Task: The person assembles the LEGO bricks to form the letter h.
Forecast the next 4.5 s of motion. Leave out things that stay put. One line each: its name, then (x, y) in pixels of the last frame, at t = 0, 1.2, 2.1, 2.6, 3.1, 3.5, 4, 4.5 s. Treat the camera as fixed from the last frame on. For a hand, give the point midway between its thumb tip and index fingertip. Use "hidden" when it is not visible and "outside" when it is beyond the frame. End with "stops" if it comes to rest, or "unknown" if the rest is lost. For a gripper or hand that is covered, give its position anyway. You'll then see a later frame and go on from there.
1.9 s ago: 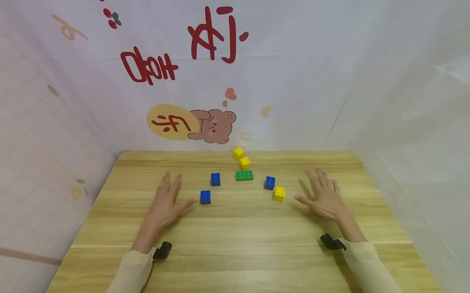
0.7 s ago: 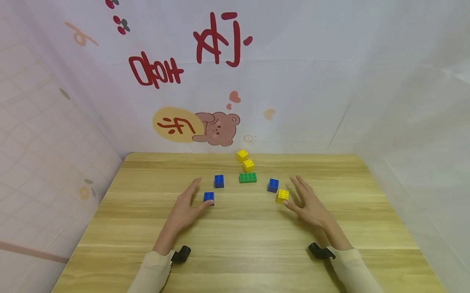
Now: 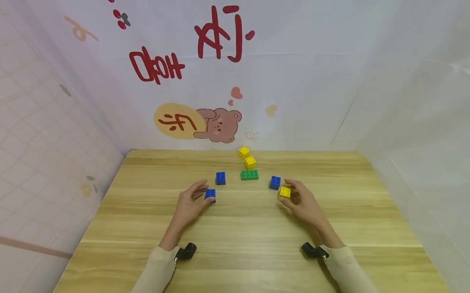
blue square brick: (210, 195) (215, 196) (221, 196) (225, 197) (228, 196) (231, 196) (234, 196) (238, 195)
yellow square brick: (285, 193) (281, 194) (275, 195) (269, 196) (266, 195) (263, 194) (260, 194) (258, 193)
left hand: (209, 191) (215, 196) (222, 197) (226, 198) (229, 197) (232, 197) (235, 196) (239, 196)
right hand: (283, 191) (280, 195) (274, 197) (269, 198) (265, 197) (262, 196) (259, 196) (257, 194)

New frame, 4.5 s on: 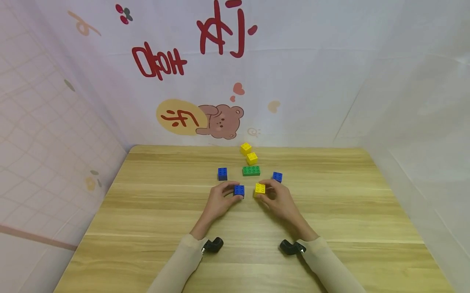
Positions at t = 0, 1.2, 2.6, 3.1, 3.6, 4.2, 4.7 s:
yellow square brick: (260, 189) (250, 181) (244, 185) stops
right hand: (258, 191) (249, 182) (244, 185) stops

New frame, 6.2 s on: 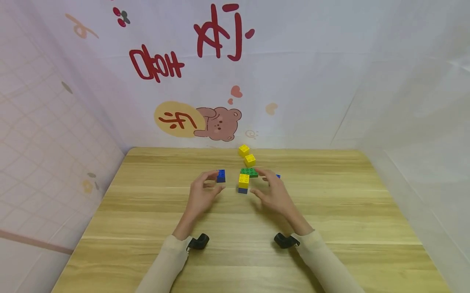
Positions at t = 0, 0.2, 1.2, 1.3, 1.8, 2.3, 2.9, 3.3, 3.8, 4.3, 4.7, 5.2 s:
blue square brick: (221, 176) (221, 176) (220, 176) (220, 176) (220, 176) (221, 177) (222, 180) (223, 182) (224, 185) (224, 186) (226, 189) (228, 191)
blue square brick: (278, 177) (278, 177) (275, 181) (274, 181) (274, 180) (274, 181) (273, 184) (272, 186) (270, 187) (270, 188) (268, 190) (264, 192)
left hand: (221, 180) (218, 178) (219, 175) (219, 175) (220, 175) (221, 177) (222, 181) (223, 183) (224, 186) (225, 188) (226, 190) (228, 193)
right hand: (253, 180) (259, 179) (272, 178) (273, 179) (274, 181) (274, 182) (272, 184) (271, 186) (269, 188) (269, 188) (267, 191) (264, 193)

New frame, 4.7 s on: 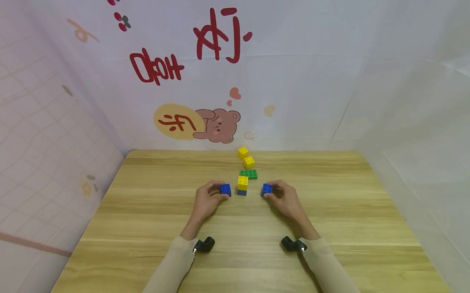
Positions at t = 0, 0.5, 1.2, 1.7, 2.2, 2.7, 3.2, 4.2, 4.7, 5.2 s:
blue square brick: (225, 190) (227, 192) (231, 195) (232, 197) (235, 199) (237, 200) (242, 197) (250, 194) (253, 196) (255, 196)
blue square brick: (267, 190) (264, 192) (260, 195) (257, 196) (255, 198) (254, 199) (254, 200) (255, 202) stops
left hand: (226, 191) (228, 194) (232, 197) (234, 199) (237, 201) (240, 201) (244, 199) (252, 197) (255, 199) (256, 198)
right hand: (266, 191) (264, 193) (259, 196) (256, 198) (253, 200) (252, 202) stops

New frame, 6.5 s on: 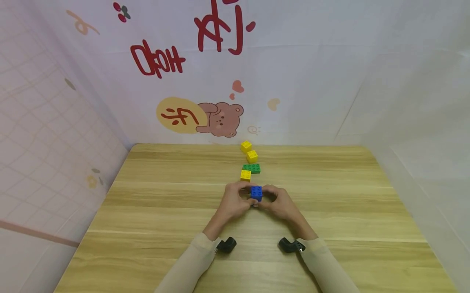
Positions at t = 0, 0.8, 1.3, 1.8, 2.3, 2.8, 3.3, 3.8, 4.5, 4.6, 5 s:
blue square brick: (256, 192) (257, 192) (257, 193) (257, 190) (258, 187) (258, 182) stops
blue square brick: (257, 200) (257, 200) (257, 201) (256, 199) (256, 196) (257, 191) stops
left hand: (258, 196) (258, 196) (256, 197) (246, 193) (236, 183) (232, 175) (233, 169) (233, 166) (240, 166) (241, 166) (244, 168)
right hand: (255, 199) (256, 199) (257, 200) (257, 198) (257, 195) (258, 190) (259, 188) stops

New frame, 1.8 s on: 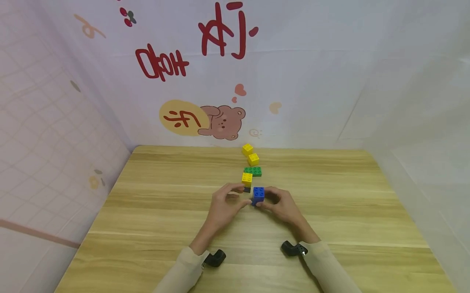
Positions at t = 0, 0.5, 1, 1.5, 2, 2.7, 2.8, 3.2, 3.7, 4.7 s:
blue square brick: (258, 193) (259, 190) (260, 185) stops
blue square brick: (257, 201) (258, 198) (258, 194) stops
green rectangular brick: (253, 171) (253, 171) (253, 171) (253, 171) (253, 171) (253, 171) (253, 171) (253, 171) (253, 171) (243, 171)
left hand: (247, 195) (237, 185) (233, 177) (234, 171) (235, 169) (241, 168) (242, 169) (245, 170) (246, 172) (240, 173)
right hand: (258, 200) (258, 197) (259, 193) (260, 191) stops

